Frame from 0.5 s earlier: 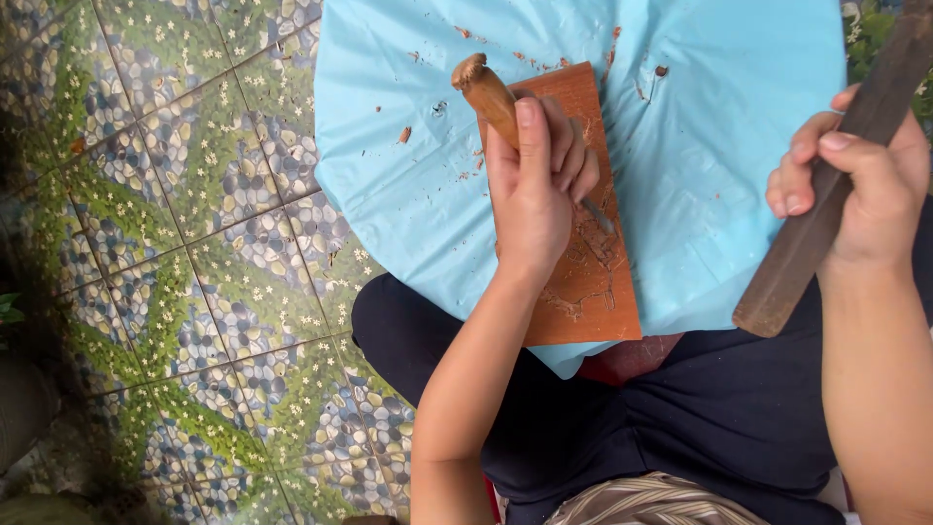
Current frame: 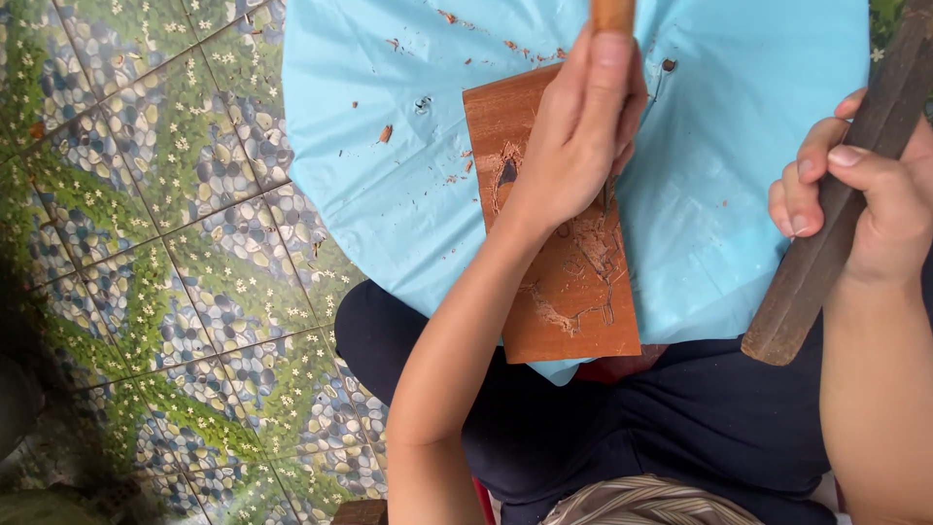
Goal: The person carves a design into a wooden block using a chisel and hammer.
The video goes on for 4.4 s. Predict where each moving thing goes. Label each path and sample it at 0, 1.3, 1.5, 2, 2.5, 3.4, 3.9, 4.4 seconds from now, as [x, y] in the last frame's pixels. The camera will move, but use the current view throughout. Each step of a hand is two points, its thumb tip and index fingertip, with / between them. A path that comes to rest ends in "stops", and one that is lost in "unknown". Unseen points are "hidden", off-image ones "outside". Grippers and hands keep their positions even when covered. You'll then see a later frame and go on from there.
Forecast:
wood-handled chisel: [609, 90] [684, 113] [685, 115] [621, 92] [541, 138] [560, 180] [551, 174] [567, 212]
claw hammer with dark wooden handle: [866, 160] outside outside [834, 116] [875, 127] [879, 130] [870, 133] [851, 128]
left hand: [617, 43]/[627, 95] [706, 116]/[647, 139] [710, 116]/[656, 142] [630, 66]/[659, 58] [573, 132]/[557, 131] [591, 235]/[566, 164] [577, 191]/[557, 155] [545, 204]/[562, 196]
right hand: [835, 160]/[838, 115] outside outside [798, 102]/[807, 75] [859, 93]/[857, 80] [883, 80]/[863, 77] [881, 80]/[859, 79] [857, 79]/[843, 76]

